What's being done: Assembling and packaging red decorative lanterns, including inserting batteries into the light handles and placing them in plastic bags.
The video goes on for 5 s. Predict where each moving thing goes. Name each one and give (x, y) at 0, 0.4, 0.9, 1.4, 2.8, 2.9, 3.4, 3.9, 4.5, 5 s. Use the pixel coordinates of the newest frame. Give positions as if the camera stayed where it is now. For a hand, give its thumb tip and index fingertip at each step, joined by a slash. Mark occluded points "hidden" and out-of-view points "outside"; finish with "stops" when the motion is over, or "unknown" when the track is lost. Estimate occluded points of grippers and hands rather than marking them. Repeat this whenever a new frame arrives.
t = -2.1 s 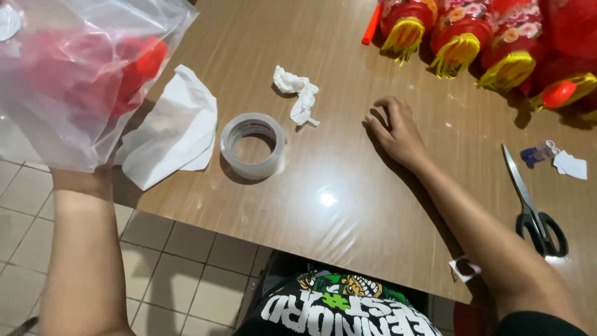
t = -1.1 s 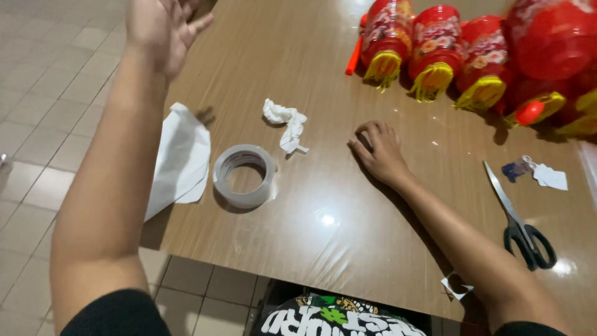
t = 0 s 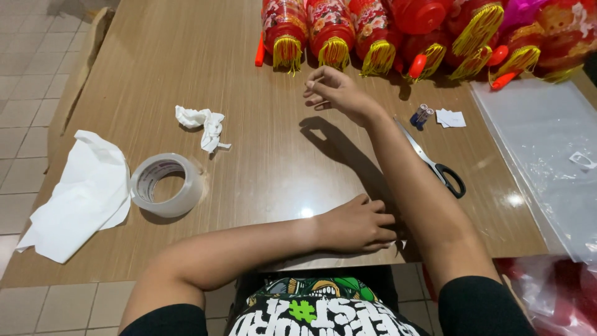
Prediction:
small white sticker backing scrap: (399, 245) (367, 232) (324, 214) (277, 195) (290, 165) (288, 168) (110, 114) (137, 108) (154, 105) (163, 95)
left hand: (388, 245)/(389, 235) (395, 254)/(409, 234) (339, 256)/(353, 215) (270, 256)/(269, 190) (286, 172)/(286, 168) (284, 173)/(283, 170) (121, 125)/(130, 122) (62, 138)/(81, 142) (146, 93)/(132, 87) (223, 141)/(199, 127)
right hand: (309, 83)/(309, 81) (342, 74)/(341, 74) (364, 95)/(362, 93) (336, 130)/(336, 125) (338, 135)/(338, 129) (338, 135)/(338, 130) (337, 137)/(339, 136) stops

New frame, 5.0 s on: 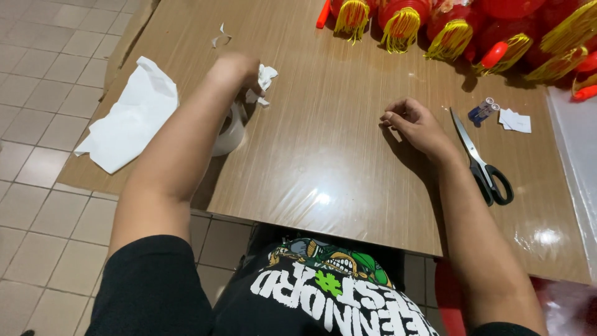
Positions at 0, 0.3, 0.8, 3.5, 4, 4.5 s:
crumpled white tissue: (265, 79) (264, 52) hidden (263, 70) stops
left hand: (268, 96)/(248, 78) (256, 66)/(254, 51) (271, 68)/(274, 65) (380, 134)/(380, 116) (380, 133)/(380, 115) (377, 101)/(375, 96)

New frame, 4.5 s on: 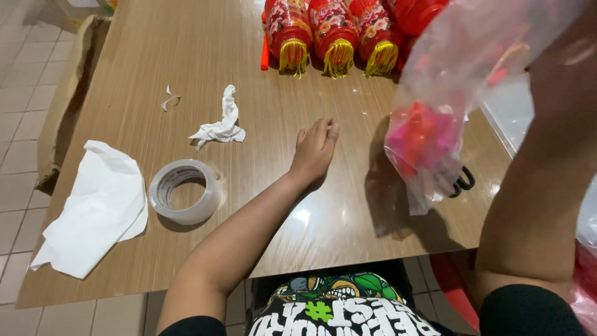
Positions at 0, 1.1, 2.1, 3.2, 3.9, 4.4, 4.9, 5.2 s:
pink and red lantern in clear plastic bag: (434, 126) (373, 153) (330, 169) (328, 186) (329, 189) (326, 191) (314, 181) (305, 172)
left hand: (340, 129)/(335, 122) (305, 121)/(304, 128) (267, 168)/(263, 181) (348, 212)/(342, 169) (344, 209)/(336, 175) (289, 185)/(264, 150) (284, 179)/(262, 170) (273, 166)/(285, 163)
right hand: outside (423, 130)/(430, 124) (353, 152)/(353, 129) (355, 176)/(354, 158) (366, 190)/(350, 163) (376, 184)/(362, 165) (345, 149)/(336, 145) (335, 147)/(336, 127)

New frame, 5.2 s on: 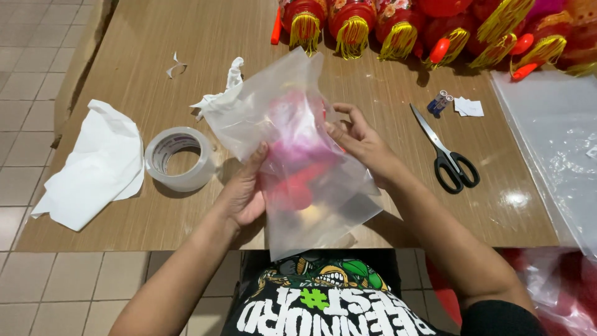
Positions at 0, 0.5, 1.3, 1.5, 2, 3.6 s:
pink and red lantern in clear plastic bag: (298, 151) (278, 141) (274, 142) (276, 140) (222, 119) hidden
left hand: (266, 142)/(281, 140) (245, 131)/(268, 128) (237, 132)/(263, 134) (240, 132)/(265, 131) (185, 124)/(215, 112) outside
right hand: (331, 127)/(335, 108) (310, 138)/(322, 97) (320, 142)/(320, 97) (318, 137)/(319, 97) (337, 101)/(323, 89) (302, 113)/(305, 110)

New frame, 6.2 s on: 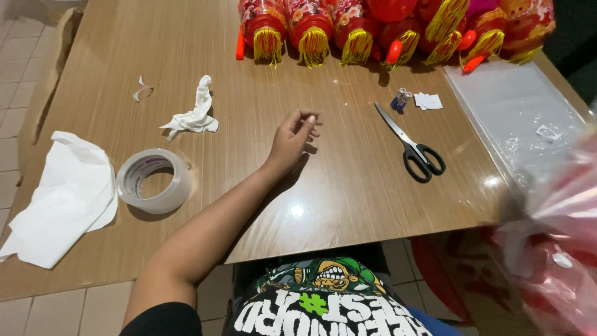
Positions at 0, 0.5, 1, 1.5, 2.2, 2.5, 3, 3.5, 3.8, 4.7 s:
red and gold lantern in clear plastic bag: (569, 191) (291, 152) (276, 140) (285, 141) (297, 146) (295, 147) (293, 146) (296, 148) (295, 148) (301, 150)
left hand: (311, 116)/(319, 118) (101, 113)/(41, 87) (281, 184)/(279, 144) (277, 142)/(274, 119) (303, 150)/(304, 136) (304, 148)/(305, 138) (270, 127)/(233, 111) (259, 123)/(268, 127) (250, 125)/(259, 130) (285, 134)/(289, 134)
right hand: (557, 179)/(559, 183) (332, 145)/(330, 144) (357, 33)/outside (329, 119)/(335, 109) (335, 114)/(340, 104) (350, 106)/(354, 101) (332, 114)/(338, 113) (328, 119)/(334, 120) (326, 120)/(333, 117) (320, 119)/(324, 109)

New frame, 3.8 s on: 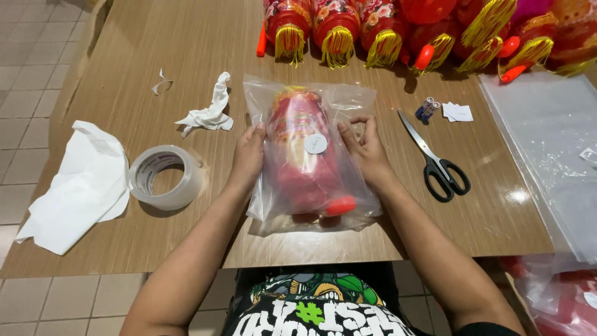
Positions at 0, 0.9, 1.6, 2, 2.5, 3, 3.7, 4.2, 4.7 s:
red and gold lantern in clear plastic bag: (308, 152) (313, 157) outside outside (10, 14) hidden hidden hidden hidden
red floral lantern in clear plastic bag: (573, 302) (573, 302) (573, 302) (573, 302) (573, 302) (573, 302) (573, 302) (594, 318) outside
left hand: (263, 125)/(272, 131) (297, 139)/(302, 137) outside outside outside outside/(113, 3) (396, 123)/(399, 135) (401, 141)/(403, 145) (398, 139)/(402, 145)
right hand: (342, 127)/(350, 123) (335, 128)/(340, 117) (353, 126)/(350, 115) (321, 139)/(319, 129) (318, 141)/(318, 132) (365, 118)/(365, 110) outside outside outside

